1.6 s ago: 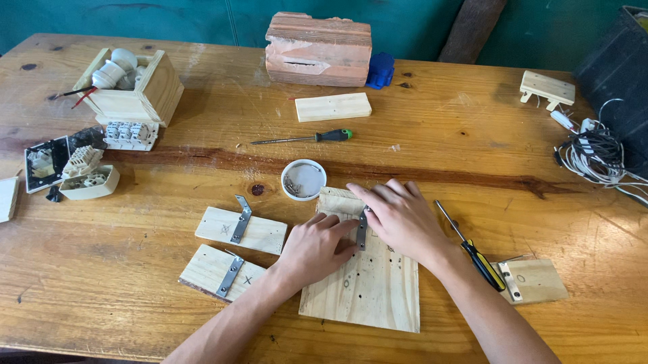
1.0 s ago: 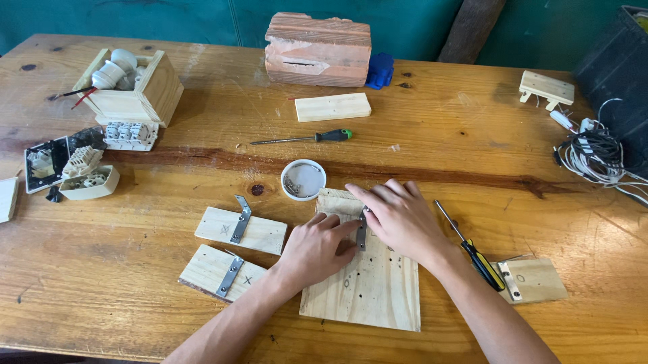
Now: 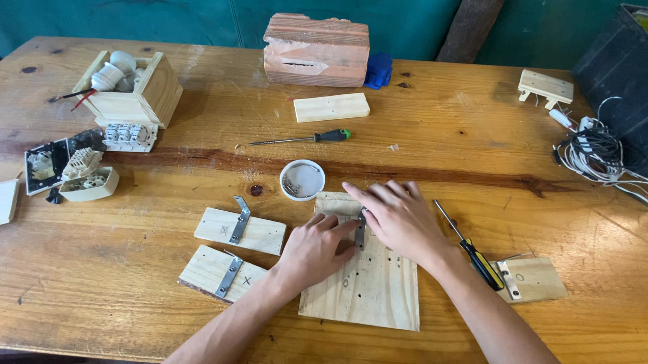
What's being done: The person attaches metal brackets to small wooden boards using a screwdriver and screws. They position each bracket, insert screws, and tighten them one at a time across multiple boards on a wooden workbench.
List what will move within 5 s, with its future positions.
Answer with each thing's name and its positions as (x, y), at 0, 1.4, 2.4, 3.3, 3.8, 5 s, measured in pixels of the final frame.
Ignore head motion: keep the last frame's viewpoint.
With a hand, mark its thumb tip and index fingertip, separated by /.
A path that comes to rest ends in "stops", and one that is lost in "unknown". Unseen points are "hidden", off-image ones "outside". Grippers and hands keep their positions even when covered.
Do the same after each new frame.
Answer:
right hand: (366, 211)/(346, 186) (367, 211)/(348, 184) (367, 211)/(346, 180) (369, 212)/(346, 181) (367, 212)/(348, 184) (371, 214)/(363, 182)

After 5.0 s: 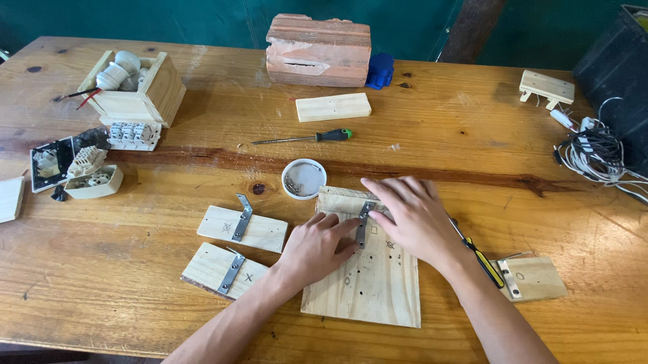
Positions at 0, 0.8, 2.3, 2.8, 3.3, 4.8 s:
yellow and black screwdriver: (478, 255) (478, 255) (478, 255) (478, 255) (478, 255) (469, 234)
round white screw dish: (304, 179) (304, 179) (286, 206) (290, 209) stops
left hand: (353, 247)/(357, 223) (276, 193)/(276, 187) (244, 207)/(251, 196) (263, 222)/(267, 215) (374, 245)/(368, 230) (361, 240)/(367, 236)
right hand: (373, 213)/(365, 182) (316, 244)/(312, 225) (300, 220)/(283, 216) (313, 228)/(310, 221) (375, 251)/(376, 229) (485, 246)/(491, 227)

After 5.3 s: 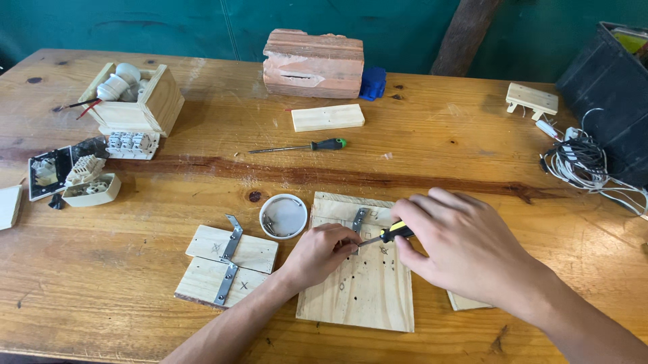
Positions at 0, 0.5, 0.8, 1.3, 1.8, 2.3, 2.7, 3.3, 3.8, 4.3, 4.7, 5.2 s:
yellow and black screwdriver: (395, 233) (381, 225) (371, 224) (370, 226) (368, 229) (373, 219) (373, 230) (373, 227) (371, 232) (371, 227) (362, 234) (377, 220)
left hand: (354, 246)/(358, 242) (355, 246)/(358, 240) (355, 248)/(358, 242) (347, 242)/(354, 242) (349, 246)/(358, 229) (351, 246)/(357, 228) (350, 245)/(357, 228) (350, 246)/(358, 230) (349, 246)/(357, 227) (350, 247)/(357, 229) (349, 247)/(357, 228) (377, 250)/(364, 225)
right hand: (399, 239)/(402, 221) (384, 227)/(390, 214) (385, 229)/(369, 217) (375, 239)/(372, 211) (375, 239)/(369, 214) (364, 225)/(390, 209) (365, 240)/(380, 211) (368, 233)/(376, 211) (371, 253)/(368, 204) (366, 236)/(373, 211) (357, 231)/(363, 204) (357, 226)/(390, 200)

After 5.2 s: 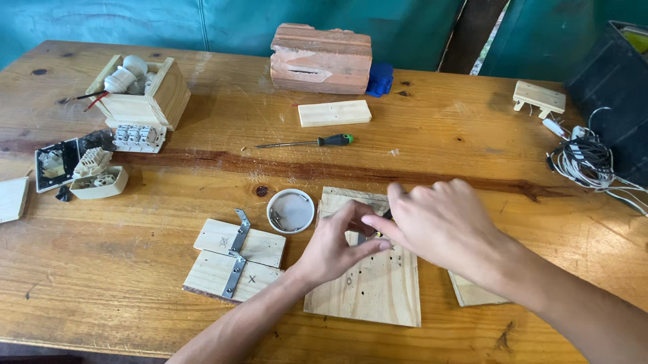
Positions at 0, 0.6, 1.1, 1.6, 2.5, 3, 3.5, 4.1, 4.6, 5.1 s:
yellow and black screwdriver: (387, 215) (382, 211) (377, 218) (380, 211) (377, 222) (379, 228) (369, 214) (363, 211) (378, 224) (377, 213)
left hand: (386, 245)/(374, 221) (377, 237)/(377, 217) (378, 234)/(375, 231) (347, 283)/(348, 229) (350, 283)/(349, 230) (350, 281)/(348, 232) (349, 280)/(348, 234) (349, 280)/(348, 232) (352, 281)/(356, 235) (352, 281)/(359, 236)
right hand: (367, 221)/(400, 196) (375, 219)/(398, 205) (384, 228)/(395, 218) (376, 219)/(386, 205) (377, 229)/(390, 210) (391, 232)/(386, 209) (375, 236)/(367, 218) (363, 217)/(368, 201) (393, 223)/(381, 220) (380, 216)/(383, 205)

